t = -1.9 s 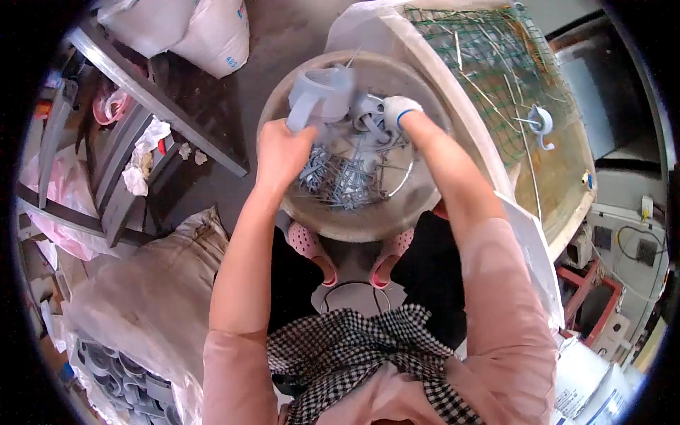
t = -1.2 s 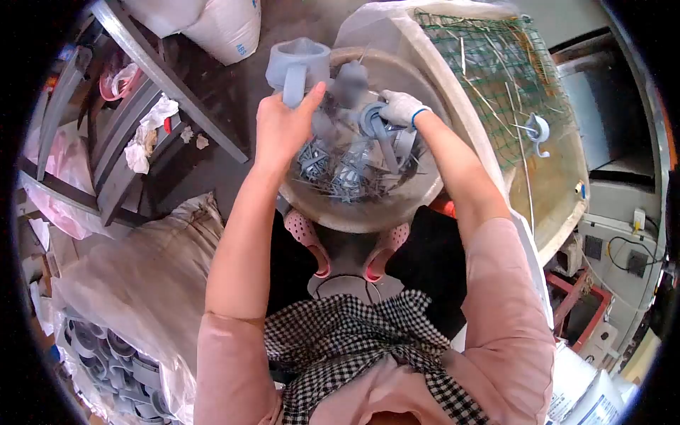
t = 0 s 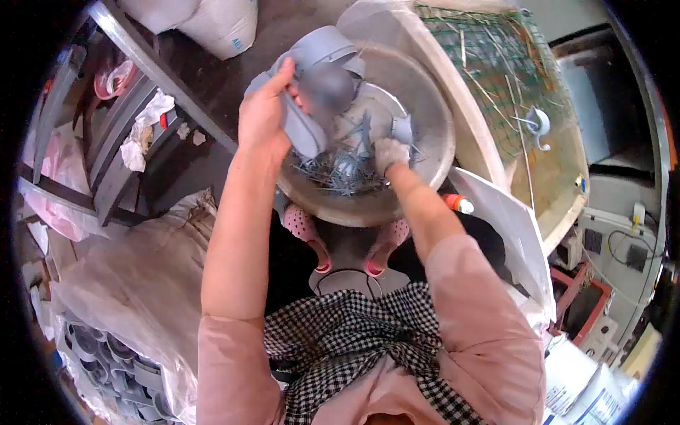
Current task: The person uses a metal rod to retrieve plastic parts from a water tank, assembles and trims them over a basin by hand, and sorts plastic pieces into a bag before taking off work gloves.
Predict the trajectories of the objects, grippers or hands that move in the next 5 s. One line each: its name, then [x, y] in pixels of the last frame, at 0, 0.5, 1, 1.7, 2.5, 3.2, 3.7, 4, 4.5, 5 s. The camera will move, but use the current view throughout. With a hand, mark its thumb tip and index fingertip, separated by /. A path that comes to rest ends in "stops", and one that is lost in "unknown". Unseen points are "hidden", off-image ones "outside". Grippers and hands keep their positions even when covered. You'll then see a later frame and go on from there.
grey plastic jug top with handle: [285, 115] [251, 92] [298, 68] [215, 110] hidden hidden hidden hidden hidden hidden
grey plastic jug top with handle: [322, 58] [305, 58] [372, 70] [257, 67] hidden hidden hidden hidden hidden hidden
grey plastic jug top with handle: [397, 132] [385, 108] [424, 111] [319, 43] hidden hidden hidden hidden hidden hidden
grey plastic jug top with handle: hidden hidden hidden hidden [372, 83] [361, 126] [362, 123] [346, 102] [311, 66] [321, 81]
grey plastic jug top with handle: hidden hidden hidden hidden hidden hidden hidden hidden [316, 119] [358, 116]
left hand: [288, 58]/[296, 74] [300, 71]/[301, 78] [354, 121]/[345, 111] [267, 56]/[282, 92] [69, 350]/[80, 346] [271, 177]/[234, 112] [334, 97]/[318, 109] [316, 100]/[303, 96] [288, 78]/[287, 95] [331, 86]/[326, 97]
right hand: [381, 159]/[382, 153] [398, 97]/[393, 87] [449, 76]/[417, 67] [389, 135]/[383, 128] [391, 82]/[382, 67] [389, 123]/[365, 101] [369, 111]/[362, 104] [375, 87]/[364, 84] [319, 126]/[334, 110] [355, 120]/[361, 114]

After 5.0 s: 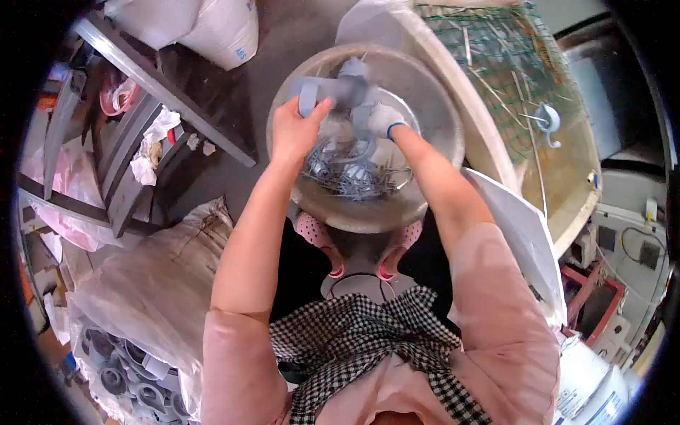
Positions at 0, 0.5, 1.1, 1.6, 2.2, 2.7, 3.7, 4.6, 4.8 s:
grey plastic jug top with handle: [319, 93] [362, 105] [359, 87] [368, 93] [284, 99] [259, 107] [307, 90] [302, 108] [293, 114]
grey plastic jug top with handle: [363, 122] [401, 123] [413, 119] [410, 128] [346, 88] [298, 61] [364, 98] [358, 99] [355, 106]
grey plastic jug top with handle: hidden hidden hidden hidden hidden [327, 100] [421, 106] [403, 96] [408, 99]
left hand: [328, 98]/[325, 109] [398, 160]/[373, 126] [348, 135]/[341, 110] [357, 143]/[351, 109] [317, 112]/[303, 106] [276, 87]/[277, 97] [368, 170]/[350, 121] [369, 151]/[348, 116] [377, 157]/[346, 116]
right hand: [360, 126]/[367, 120] [403, 102]/[410, 99] [444, 115]/[416, 100] [415, 127]/[405, 119] [387, 107]/[388, 100] [340, 98]/[342, 95] [432, 105]/[415, 97] [434, 82]/[421, 83] [444, 63]/[416, 64]

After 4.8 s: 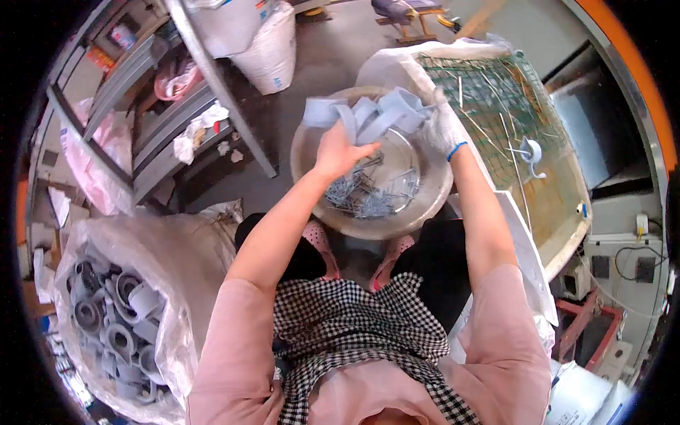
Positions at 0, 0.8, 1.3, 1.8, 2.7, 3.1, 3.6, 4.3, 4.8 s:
grey plastic jug top with handle: [324, 113] [285, 129] [55, 305] hidden hidden hidden hidden hidden hidden
grey plastic jug top with handle: [364, 113] [320, 118] [49, 278] hidden hidden hidden hidden hidden hidden
grey plastic jug top with handle: [399, 110] [356, 96] [45, 251] hidden hidden hidden hidden hidden hidden
grey plastic jug top with handle: [367, 111] [367, 111] [367, 111] [367, 111] [373, 99] [395, 113] [391, 138] [386, 135] [392, 102]
left hand: [376, 147]/[358, 121] [347, 139]/[324, 148] [66, 286]/[68, 299] [219, 130]/[178, 119] [351, 133]/[337, 131] [348, 120]/[342, 115] [348, 129]/[343, 127] [351, 138]/[348, 124] [352, 105]/[344, 108]
right hand: [428, 92]/[410, 95] [411, 128]/[416, 122] [411, 128]/[410, 120] [379, 140]/[380, 124] [390, 101]/[392, 87] [422, 127]/[406, 111] [404, 139]/[390, 118] [401, 135]/[397, 113] [420, 105]/[426, 87]

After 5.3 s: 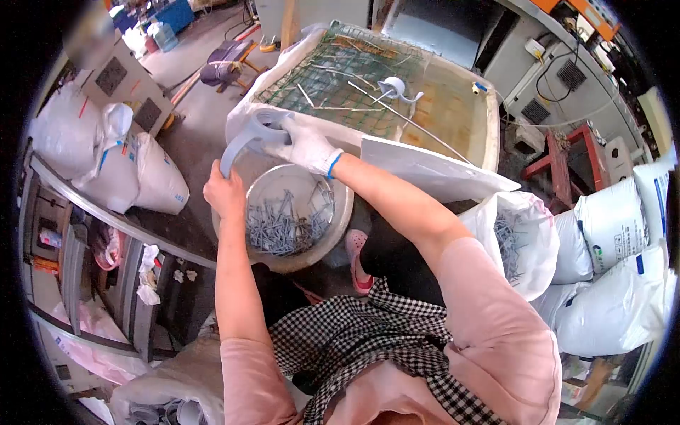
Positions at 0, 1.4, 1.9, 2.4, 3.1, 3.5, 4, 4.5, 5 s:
grey plastic jug top with handle: [262, 130] [459, 110] [416, 130] stops
grey plastic jug top with handle: [394, 88] [394, 88] [394, 88] [394, 88] [394, 88] [394, 88] [436, 88] [423, 82] [423, 82]
long metal rod: [410, 122] [410, 122] [410, 122] [407, 128] [492, 126] [486, 121] [491, 138] [454, 139] [507, 164]
left hand: [230, 162]/[225, 166] [409, 101]/[389, 84] [387, 100]/[381, 93] [394, 98]/[390, 92] [393, 101]/[388, 99] [393, 104]/[388, 104] [396, 107]/[390, 106] [393, 109]/[387, 108] [392, 108]/[385, 109]
right hand: [266, 151]/[277, 125] [461, 123]/[459, 114] [415, 147]/[416, 148] [459, 154]/[460, 153] [525, 171]/[526, 160] [529, 154]/[528, 142] [517, 145]/[515, 140] [485, 146]/[481, 141] [560, 175]/[554, 168]

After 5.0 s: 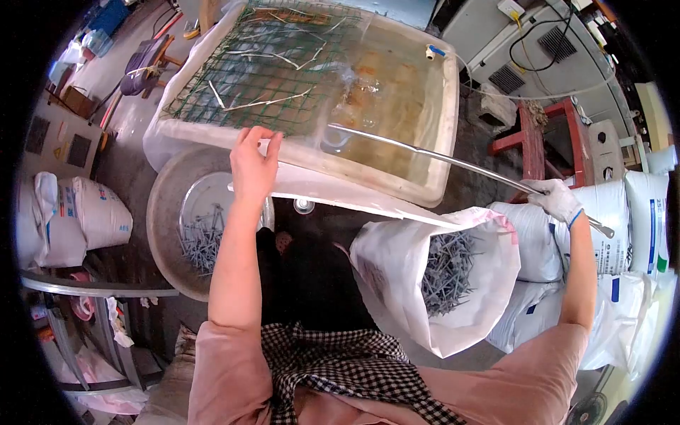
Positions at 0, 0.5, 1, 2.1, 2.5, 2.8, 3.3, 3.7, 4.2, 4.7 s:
grey plastic jug top with handle: [336, 136] [324, 137] [299, 123] [282, 111] [267, 111] hidden hidden hidden hidden hidden
grey plastic jug top with handle: [342, 72] [342, 72] [342, 72] [342, 72] [342, 72] [342, 72] [342, 72] [342, 72] [349, 71] [308, 94]
long metal rod: [462, 164] [438, 160] [433, 151] [366, 131] [364, 121] [373, 143] [334, 124] [423, 144] [424, 114] [367, 116]
left hand: [278, 135]/[270, 136] [270, 135]/[262, 137] [269, 138]/[263, 140] [262, 138]/[255, 142] [257, 140]/[251, 142] [272, 142]/[267, 143] stops
right hand: [531, 199]/[525, 185] [473, 180]/[464, 169] [487, 177]/[478, 163] [414, 157]/[412, 157] [421, 151]/[419, 145] [431, 170]/[427, 166] [376, 137]/[372, 128] [470, 171]/[465, 161] [469, 152]/[467, 144] [402, 138]/[402, 135]

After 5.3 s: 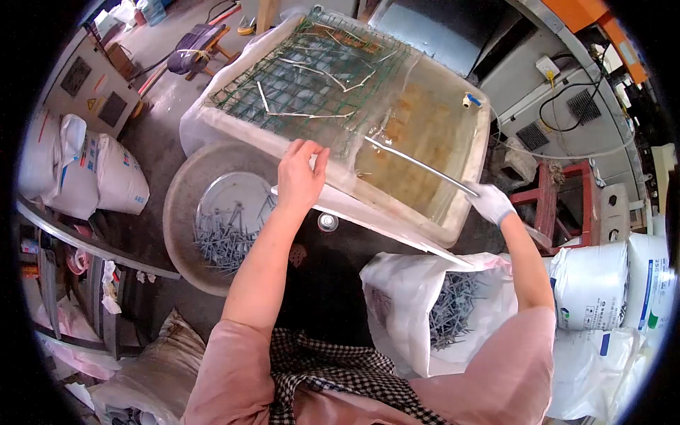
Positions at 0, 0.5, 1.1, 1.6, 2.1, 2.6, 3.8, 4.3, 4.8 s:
grey plastic jug top with handle: hidden hidden hidden [424, 69] [424, 69] [424, 69] [466, 93] [458, 90] [450, 93]
long metal rod: [425, 167] [485, 195] [427, 229] [416, 226] [457, 219] [482, 148] [517, 150] [499, 144] [488, 139]
left hand: [326, 152]/[319, 153] [336, 152]/[329, 155] [351, 183]/[342, 181] [336, 192]/[325, 186] [342, 191]/[332, 189] [344, 186]/[331, 184] unknown
right hand: [469, 195]/[466, 187] [533, 263]/[532, 242] [476, 296]/[477, 291] [467, 291]/[468, 277] [500, 272]/[501, 252] [543, 234]/[543, 217] [539, 196]/[543, 191] [521, 184]/[522, 180] [511, 173]/[511, 171]

